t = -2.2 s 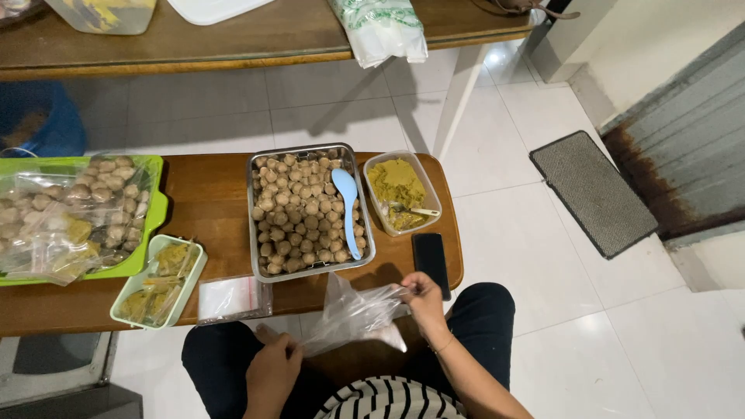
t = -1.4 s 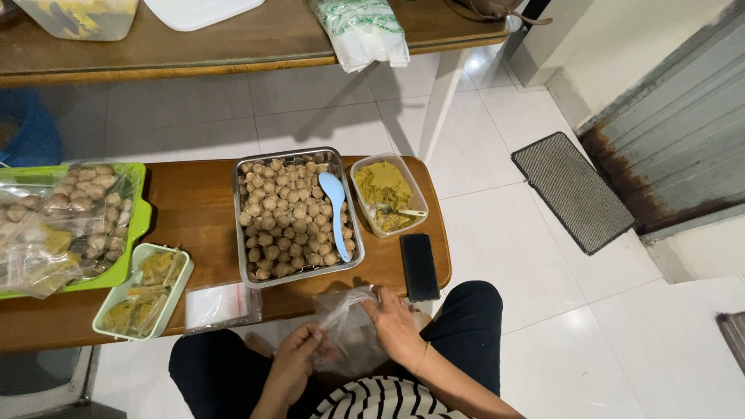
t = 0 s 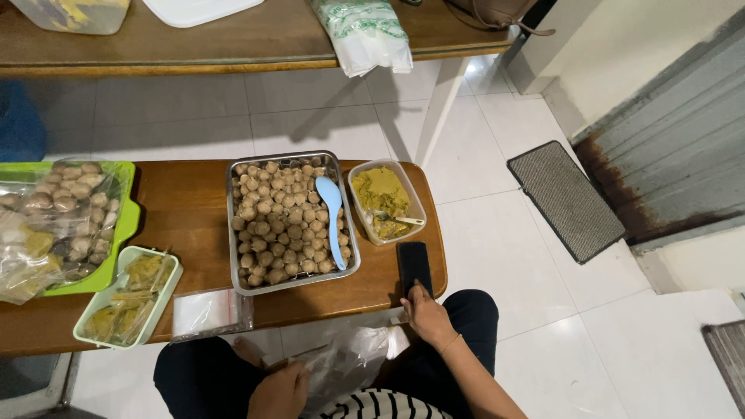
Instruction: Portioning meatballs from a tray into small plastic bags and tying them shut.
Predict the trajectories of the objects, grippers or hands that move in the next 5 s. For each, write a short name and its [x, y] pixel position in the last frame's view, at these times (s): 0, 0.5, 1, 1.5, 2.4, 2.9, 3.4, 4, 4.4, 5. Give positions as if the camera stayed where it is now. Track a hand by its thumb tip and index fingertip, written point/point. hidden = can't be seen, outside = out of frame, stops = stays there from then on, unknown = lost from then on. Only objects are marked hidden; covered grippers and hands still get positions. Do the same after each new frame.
clear plastic bag: [352, 361] [345, 358] [339, 363] [337, 361] hidden hidden [336, 360] [328, 356] [329, 354] [286, 315]
light blue plastic spoon: [332, 212] [332, 212] [333, 206] [335, 209] [334, 201] [333, 204] [348, 198] [335, 182] [337, 195] [335, 196]
left hand: [305, 372]/[303, 388] [301, 367]/[310, 369] [298, 376]/[302, 369] [299, 377]/[302, 368] unknown
right hand: [402, 301]/[411, 297] [379, 283]/[386, 271] [321, 246]/[334, 229] [376, 265]/[383, 263] [323, 246]/[338, 229] [327, 244]/[338, 225] [347, 237]/[358, 209] [352, 199]/[352, 187] [353, 216]/[346, 214] [345, 212]/[343, 207]

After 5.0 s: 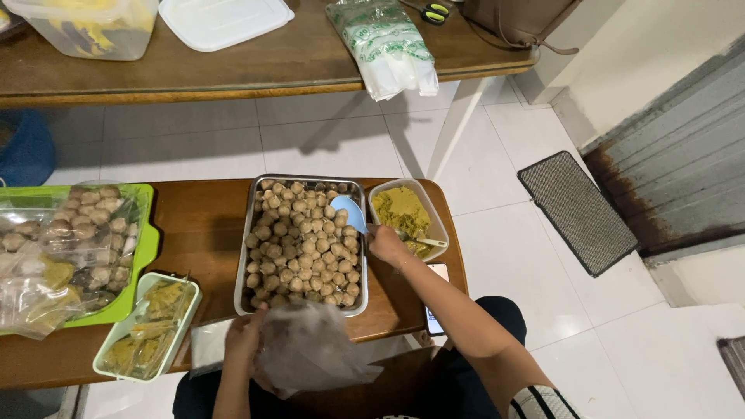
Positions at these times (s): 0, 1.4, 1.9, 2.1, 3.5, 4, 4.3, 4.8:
clear plastic bag: [309, 347] [329, 363] [346, 383] [361, 392] hidden hidden hidden [352, 387]
light blue plastic spoon: [355, 219] [353, 240] [376, 374] [373, 373] [346, 200] [352, 216] [356, 219] [361, 239]
spoonful of meatballs: hidden [332, 226] [351, 376] hidden hidden hidden hidden hidden
spoonful of meatballs: hidden hidden hidden hidden hidden hidden [338, 208] [339, 231]
left hand: [264, 303]/[259, 318] [291, 344]/[289, 370] [312, 360]/[319, 382] [354, 362]/[355, 381] unknown
right hand: [366, 236]/[363, 230] [373, 251]/[362, 249] [403, 374]/[392, 381] [386, 385]/[391, 388] [356, 225]/[357, 211] [361, 227]/[361, 222] [367, 229]/[363, 222] [383, 255]/[372, 244]

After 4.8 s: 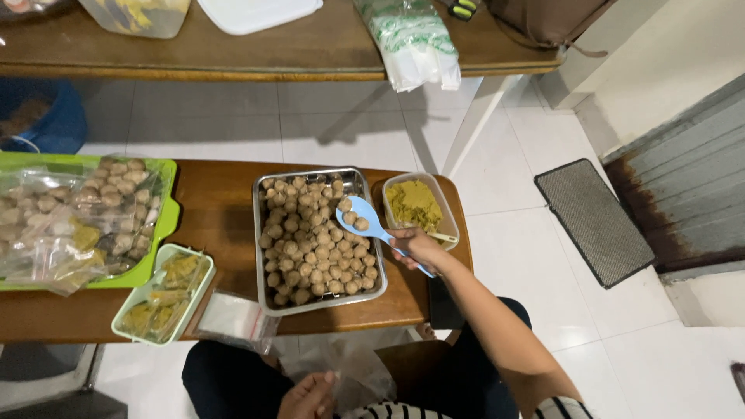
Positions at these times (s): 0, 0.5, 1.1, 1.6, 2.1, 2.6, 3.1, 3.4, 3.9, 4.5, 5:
clear plastic bag: [353, 370] [351, 378] [364, 367] [378, 333] [372, 341] [372, 333] [361, 331] [361, 332] [357, 335] [356, 335] [358, 346]
light blue plastic spoon: [372, 227] [384, 357] [379, 345] [394, 314] [388, 211] [353, 184] [358, 194] [353, 193] [348, 202] [372, 231] [386, 337]
spoonful of meatballs: [352, 216] [362, 368] hidden hidden hidden hidden hidden hidden hidden hidden hidden
spoonful of meatballs: hidden hidden hidden hidden hidden hidden hidden hidden [328, 190] [345, 220] [363, 343]
left hand: [331, 373]/[332, 385] [311, 355]/[327, 345] [313, 351]/[327, 334] [344, 339]/[334, 305] [350, 322]/[349, 298] [344, 325]/[348, 302] [339, 324]/[342, 300] [336, 328]/[338, 302] [332, 327]/[334, 303] [330, 322]/[331, 299] [350, 333]/[340, 299]
right hand: [393, 244]/[383, 233] [431, 355]/[402, 353] [418, 355]/[419, 362] [436, 333]/[442, 335] [420, 241]/[409, 235] [371, 213]/[370, 206] [367, 208]/[366, 202] [376, 213]/[376, 217] [357, 212]/[355, 205] [396, 245]/[381, 241] [423, 338]/[397, 339]

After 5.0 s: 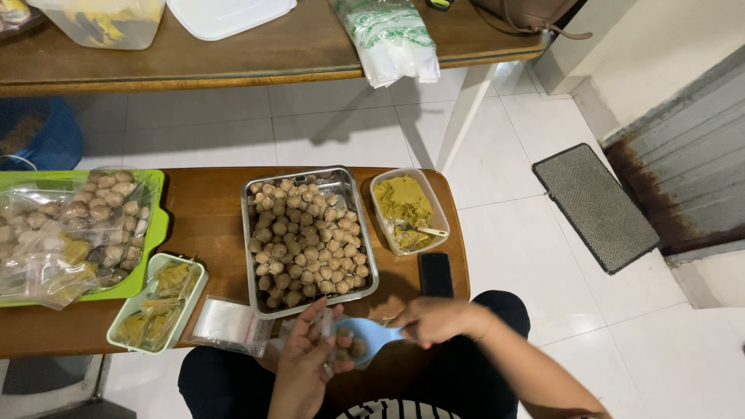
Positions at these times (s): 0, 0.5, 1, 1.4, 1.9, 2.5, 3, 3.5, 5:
clear plastic bag: [343, 347] [360, 347] [340, 348] [339, 342] [333, 342] [334, 344] [346, 342] [394, 315] [392, 284]
light blue plastic spoon: [372, 336] [381, 329] [350, 193] [339, 188] [344, 200] [356, 292] [347, 338] [428, 285] [344, 179]
single meatball: hidden hidden hidden hidden [325, 188] [325, 287] hidden hidden hidden
left hand: [335, 334]/[325, 300] [329, 342]/[319, 305] [320, 346]/[309, 311] [315, 343]/[306, 310] [311, 344]/[302, 313] [304, 334]/[294, 304] [322, 351]/[305, 312] [356, 331]/[344, 297] [360, 288]/[354, 272]
right hand: [409, 336]/[384, 338] [432, 333]/[408, 333] [371, 217]/[371, 220] [353, 214]/[349, 216] [356, 211]/[356, 204] [392, 298]/[385, 305] [389, 357]/[390, 362] [457, 327]/[446, 287] [378, 210]/[356, 182]

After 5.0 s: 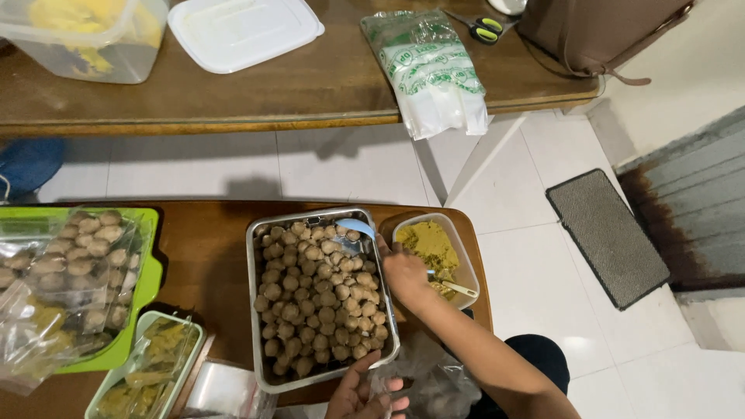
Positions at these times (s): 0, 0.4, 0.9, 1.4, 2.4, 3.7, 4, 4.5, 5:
clear plastic bag: [425, 382] [423, 392] [422, 396] [423, 400] [424, 407] [415, 399] [417, 400] [414, 405] [411, 410]
light blue plastic spoon: [363, 230] [362, 250] [366, 255] [372, 266] [424, 383] [352, 250] [359, 254] [378, 272] [438, 386]
spoonful of meatballs: hidden hidden hidden hidden hidden [334, 248] [337, 246] [353, 261] [408, 391]
left hand: [389, 390]/[378, 358] [393, 409]/[382, 369] [391, 409]/[383, 371] [386, 417]/[376, 378] [390, 415]/[366, 366] [383, 410]/[361, 365] [384, 410]/[363, 366] [382, 412]/[360, 366] [379, 410]/[357, 363]
right hand: [400, 269]/[377, 235] [377, 270]/[381, 278] [379, 272]/[380, 258] [386, 283]/[383, 270] [474, 411]/[452, 394] [365, 264]/[363, 251] [374, 269]/[371, 258] [402, 290]/[391, 276] [481, 392]/[454, 387]

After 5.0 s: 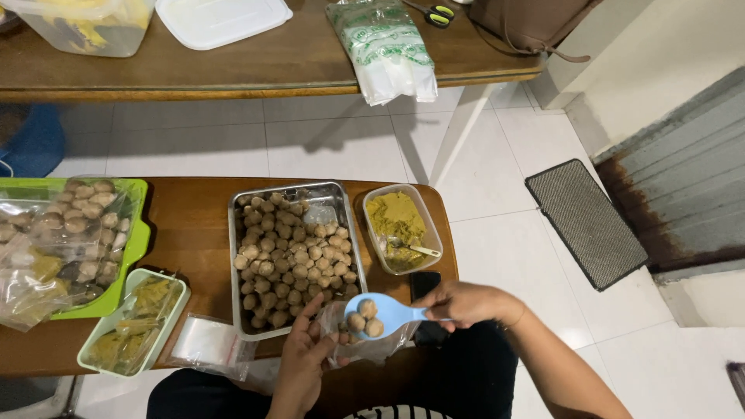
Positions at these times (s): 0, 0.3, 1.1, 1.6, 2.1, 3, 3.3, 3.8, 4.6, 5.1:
light blue plastic spoon: [392, 314] [384, 304] [337, 236] [340, 196] [331, 209] [329, 221] [344, 232] [388, 326] [373, 247] [327, 197]
spoonful of meatballs: hidden hidden hidden hidden hidden [311, 207] [321, 220] [365, 328] hidden hidden
right hand: [428, 315]/[407, 315] [415, 326]/[416, 318] [379, 267]/[380, 269] [372, 224]/[354, 202] [354, 236]/[350, 234] [339, 236]/[341, 225] [367, 252]/[356, 237] [426, 331]/[403, 328] [417, 261]/[392, 248] [353, 225]/[333, 201]

